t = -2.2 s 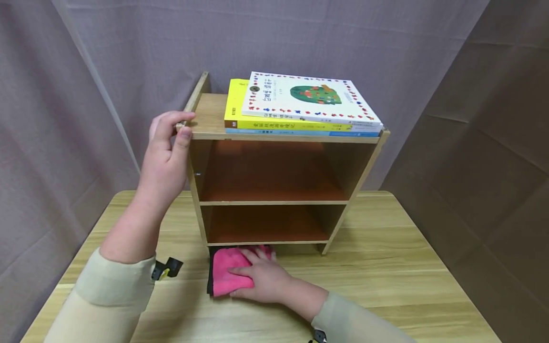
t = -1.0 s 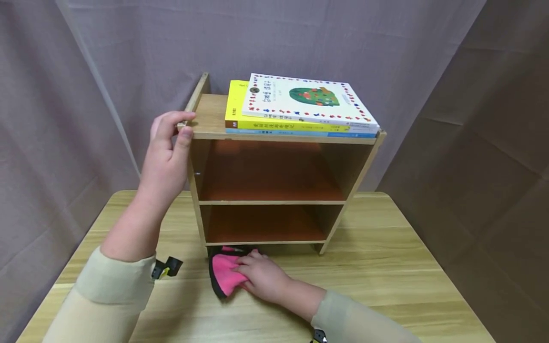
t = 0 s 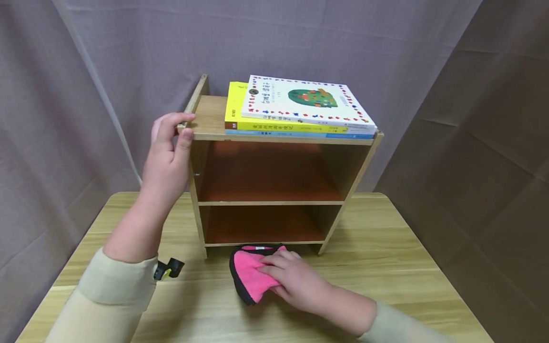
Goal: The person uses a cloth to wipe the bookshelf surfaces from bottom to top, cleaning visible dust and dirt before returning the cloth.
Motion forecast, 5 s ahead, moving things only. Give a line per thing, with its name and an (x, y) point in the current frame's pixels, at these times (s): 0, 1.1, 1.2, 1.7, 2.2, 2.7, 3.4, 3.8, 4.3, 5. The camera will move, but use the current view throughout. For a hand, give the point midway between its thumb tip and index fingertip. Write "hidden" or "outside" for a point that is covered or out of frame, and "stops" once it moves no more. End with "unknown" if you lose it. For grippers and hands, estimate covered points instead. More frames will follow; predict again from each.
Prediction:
pink cloth with black trim: (253, 272) (293, 229) (296, 227) (303, 225) (306, 225) (304, 225) (302, 221) (299, 221) (297, 224) (293, 225)
right hand: (272, 277) (308, 233) (312, 230) (319, 228) (314, 228) (311, 235) (307, 226) (298, 227) (292, 233) (284, 233)

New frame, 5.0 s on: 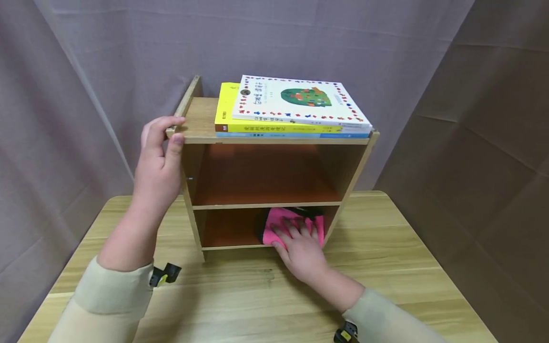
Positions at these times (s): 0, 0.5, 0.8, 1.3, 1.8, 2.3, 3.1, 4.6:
pink cloth with black trim: (290, 227) (281, 227) (272, 229) (258, 229) (246, 230) (234, 231) (236, 230) (243, 225)
right hand: (282, 234) (269, 236) (260, 237) (246, 239) (234, 240) (223, 242) (224, 241) (239, 226)

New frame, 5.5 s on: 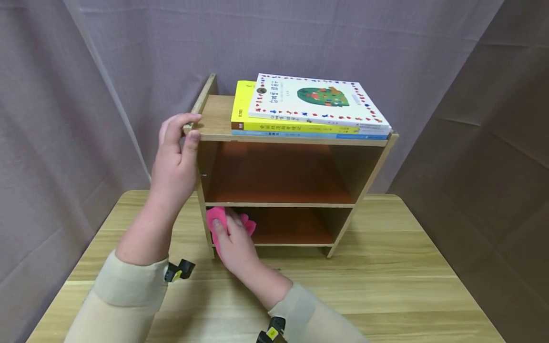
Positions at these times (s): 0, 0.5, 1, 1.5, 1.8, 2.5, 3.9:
pink cloth with black trim: (226, 224) (230, 225) (234, 228) (237, 229) (235, 228) (238, 226) (316, 256)
right hand: (223, 215) (228, 231) (233, 239) (227, 241) (231, 237) (242, 235) (326, 267)

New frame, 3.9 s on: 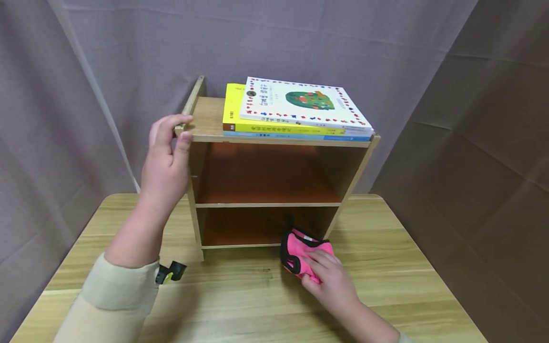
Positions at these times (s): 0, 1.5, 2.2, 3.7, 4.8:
pink cloth with black trim: (305, 253) (348, 262) (331, 251) (328, 249) (328, 240)
right hand: (314, 264) (361, 254) (344, 241) (337, 236) (344, 228)

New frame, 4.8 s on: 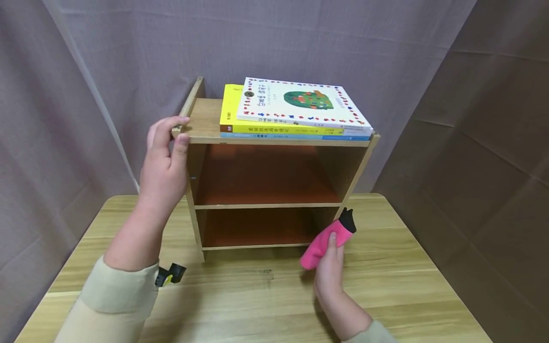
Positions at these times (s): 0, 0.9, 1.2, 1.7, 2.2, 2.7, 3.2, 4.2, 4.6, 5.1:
pink cloth with black trim: (329, 240) (336, 223) (337, 221) (340, 215) (329, 209) (320, 207) (311, 207) (282, 205) (264, 206) (242, 206)
right hand: (345, 228) (346, 214) (344, 213) (343, 212) (312, 215) (299, 217) (289, 217) (256, 219) (237, 219) (215, 221)

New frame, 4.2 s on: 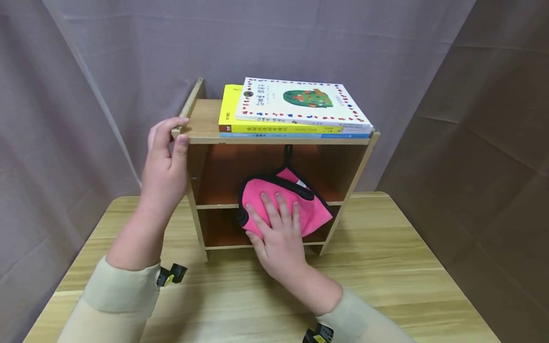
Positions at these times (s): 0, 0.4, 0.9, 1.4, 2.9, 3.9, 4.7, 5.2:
pink cloth with black trim: (282, 205) (264, 205) (243, 205) (238, 206) (240, 208) (233, 212) (214, 225) (213, 228)
right hand: (257, 218) (238, 219) (216, 220) (218, 216) (228, 209) (219, 216) (206, 233) (205, 234)

